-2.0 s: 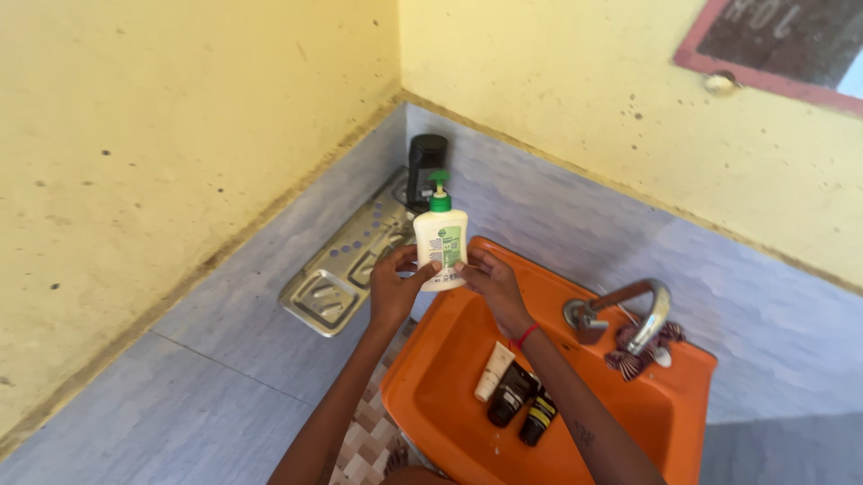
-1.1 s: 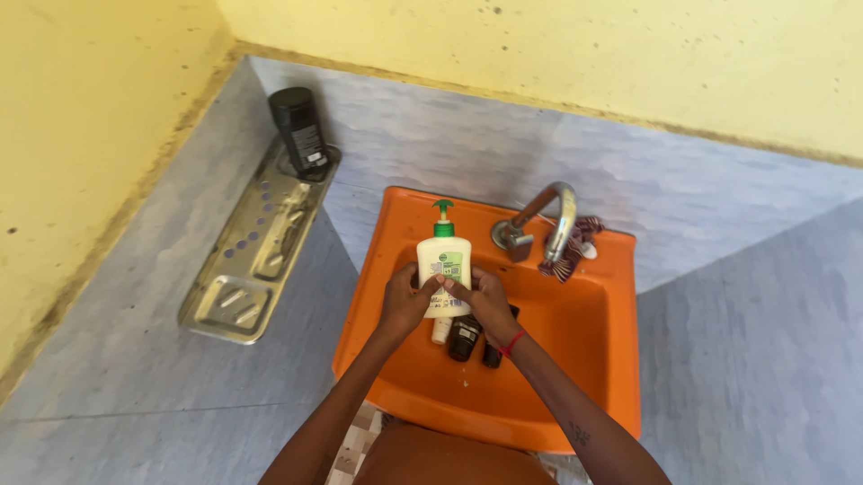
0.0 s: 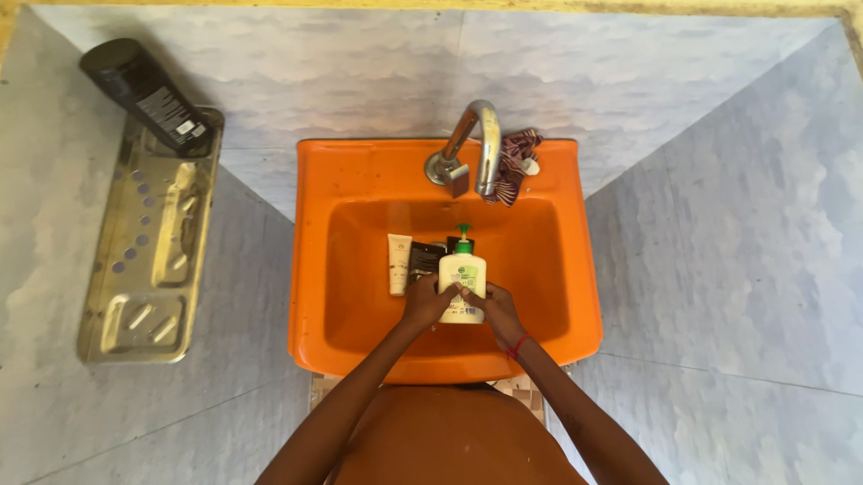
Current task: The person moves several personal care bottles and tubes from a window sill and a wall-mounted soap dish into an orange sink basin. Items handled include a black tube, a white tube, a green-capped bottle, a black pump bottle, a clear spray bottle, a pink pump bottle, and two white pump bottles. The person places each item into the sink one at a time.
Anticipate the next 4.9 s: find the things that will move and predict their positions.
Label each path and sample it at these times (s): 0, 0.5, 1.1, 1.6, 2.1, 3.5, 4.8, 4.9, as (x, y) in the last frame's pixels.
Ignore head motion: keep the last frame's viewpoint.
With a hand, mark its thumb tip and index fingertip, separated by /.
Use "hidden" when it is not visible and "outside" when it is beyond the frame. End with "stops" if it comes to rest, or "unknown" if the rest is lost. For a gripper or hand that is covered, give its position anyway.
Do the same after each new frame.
white soap bottle with green pump: (461, 282) (483, 276) (489, 283) (493, 285) (474, 287) stops
black shampoo bottle: (146, 97) (146, 97) (146, 97) (146, 97) (146, 97) (146, 97) (163, 88) (169, 93)
left hand: (457, 287)/(451, 290) (476, 291)/(470, 287) (478, 304)/(474, 294) (468, 300)/(461, 289) (427, 288)/(420, 277) (172, 180)/(135, 158) (184, 146)/(131, 102) (190, 157)/(142, 113)
right hand: (464, 291)/(460, 291) (490, 287)/(494, 278) (494, 292)/(502, 279) (506, 292)/(521, 280) (489, 274)/(496, 265) (250, 164)/(247, 130) (217, 132)/(199, 79) (221, 138)/(203, 84)

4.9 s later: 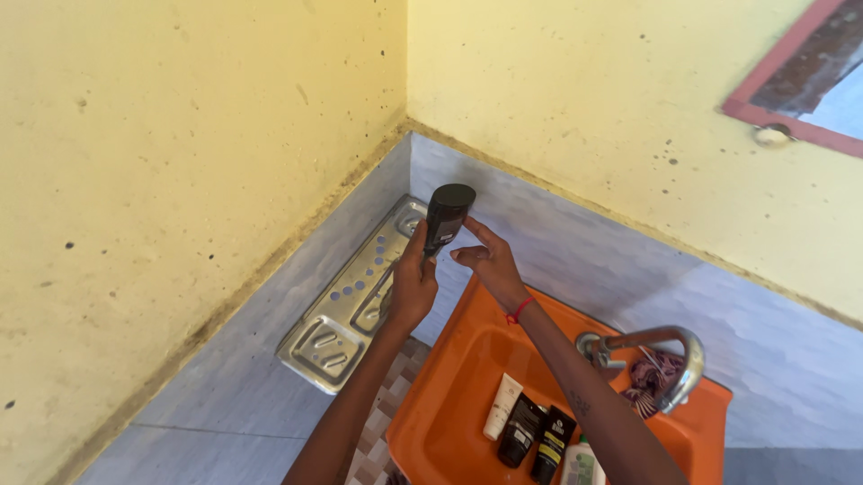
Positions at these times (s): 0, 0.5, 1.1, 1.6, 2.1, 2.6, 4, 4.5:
black shampoo bottle: (446, 218) (468, 265) (501, 339) (485, 390) (482, 400) (478, 403) (472, 470) (472, 470)
left hand: (430, 261)/(420, 221) (443, 309)/(439, 265) (478, 375)/(476, 333) (470, 426)/(469, 383) (472, 431)/(468, 395) (477, 436)/(469, 409) (441, 429)/(428, 388) outside/(93, 418)
right hand: (457, 258)/(462, 218) (486, 306)/(483, 268) (517, 384)/(510, 345) (503, 439)/(490, 403) (489, 441)/(485, 416) (489, 440)/(486, 416) (452, 387)/(445, 373) (279, 370)/(270, 336)

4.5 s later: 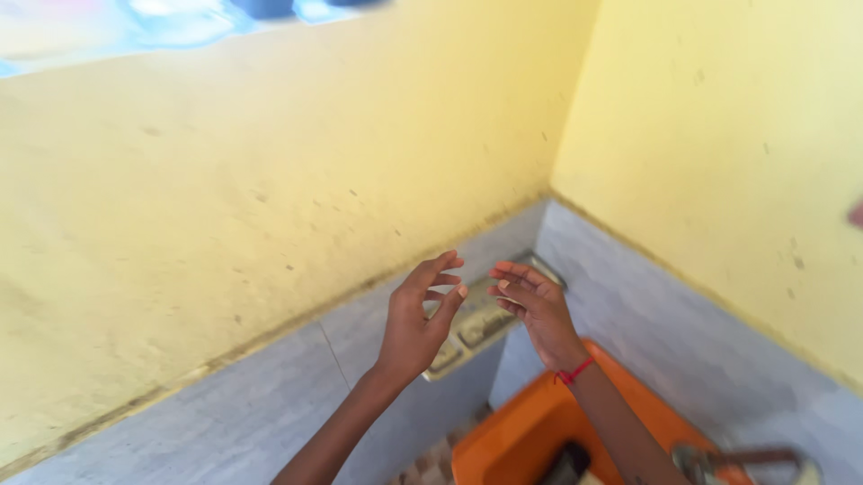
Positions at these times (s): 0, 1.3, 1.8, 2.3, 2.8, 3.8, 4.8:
black pump bottle with yellow label: hidden outside outside outside outside outside (629, 188)
left hand: (462, 290)/(454, 250) outside outside outside outside (371, 5)/outside (603, 240)/(597, 192)
right hand: (505, 284)/(498, 269) outside outside outside (347, 22)/outside (402, 35)/(406, 17) (628, 257)/(616, 228)

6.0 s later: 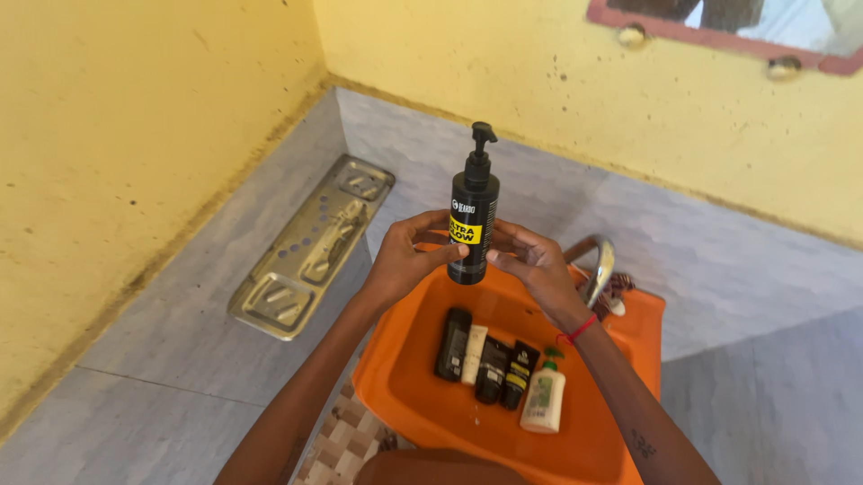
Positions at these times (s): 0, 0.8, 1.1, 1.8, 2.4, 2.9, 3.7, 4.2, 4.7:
black pump bottle with yellow label: (472, 220) (489, 332) (491, 377) (480, 417) (472, 416) (481, 410) (481, 410) hidden hidden
left hand: (463, 252)/(457, 215) (482, 355)/(479, 326) (485, 394)/(479, 371) (478, 431)/(471, 422) (460, 415)/(445, 407) (427, 344)/(423, 339) (289, 307)/(284, 287) (32, 305)/outside unknown
right hand: (491, 256)/(487, 219) (503, 352)/(497, 330) (499, 395)/(495, 373) (484, 434)/(484, 413) (491, 424)/(491, 410) (468, 367)/(464, 353) (365, 284)/(355, 264) (177, 223)/(166, 193) outside

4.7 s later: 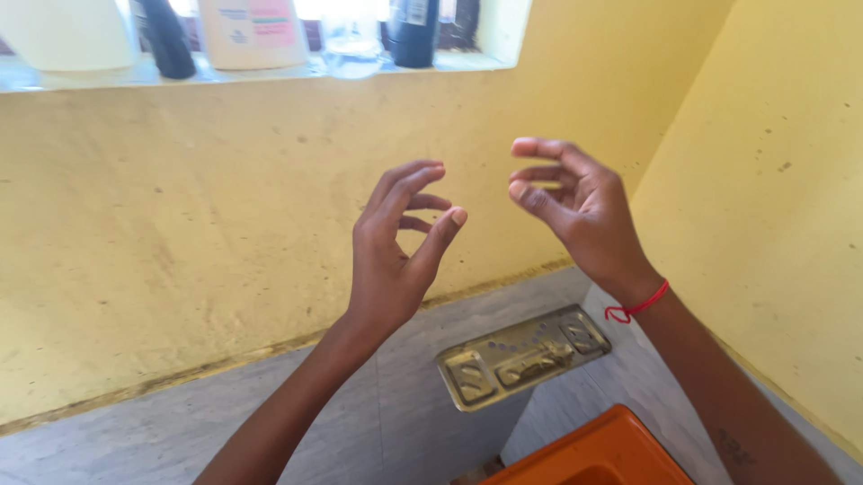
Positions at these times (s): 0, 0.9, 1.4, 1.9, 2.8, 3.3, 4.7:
black tube with barcode: (414, 27) (414, 27) (414, 27) outside (507, 36) (605, 124) (663, 483)
left hand: (461, 211)/(446, 169) (439, 120)/(388, 29) (477, 67)/(407, 5) (478, 60)/(413, 12) (480, 110)/(464, 57) (569, 171)/(563, 150) outside
right hand: (517, 187)/(515, 151) (445, 44)/(466, 4) outside/(449, 17) (462, 1)/(441, 28) (516, 98)/(508, 75) (628, 164)/(603, 161) outside

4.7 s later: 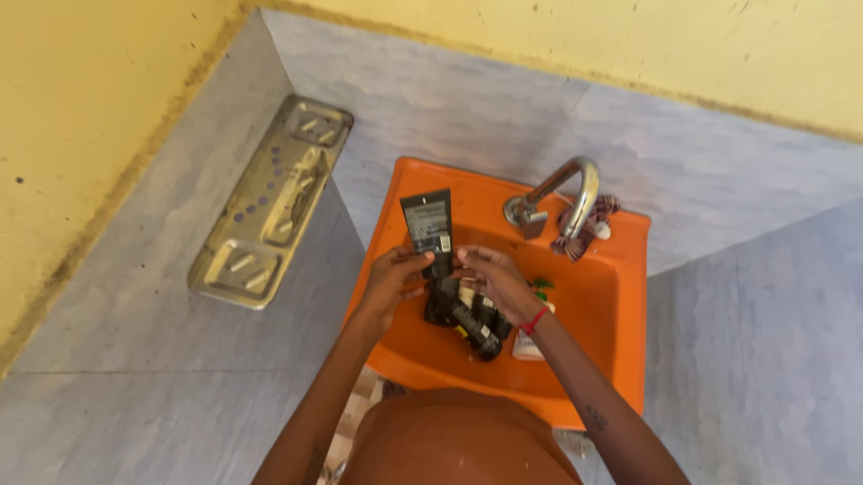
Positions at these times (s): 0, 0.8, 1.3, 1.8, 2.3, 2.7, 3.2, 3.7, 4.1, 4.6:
black pump bottle with yellow label: (471, 326) (457, 325) (459, 330) (458, 313) (456, 326) (456, 326) hidden hidden hidden hidden
black tube with barcode: (430, 232) (500, 324) (498, 323) (506, 326) (493, 302) hidden hidden hidden hidden hidden
left hand: (428, 255)/(424, 254) (468, 331)/(459, 344) (472, 326)/(460, 332) (471, 322)/(445, 318) (453, 300)/(430, 303) (336, 298)/(325, 299) outside unknown
right hand: (464, 253)/(453, 257) (506, 331)/(502, 341) (506, 329)/(507, 340) (513, 343)/(512, 350) (487, 317)/(484, 321) (392, 262)/(378, 275) (45, 234)/(54, 240) unknown

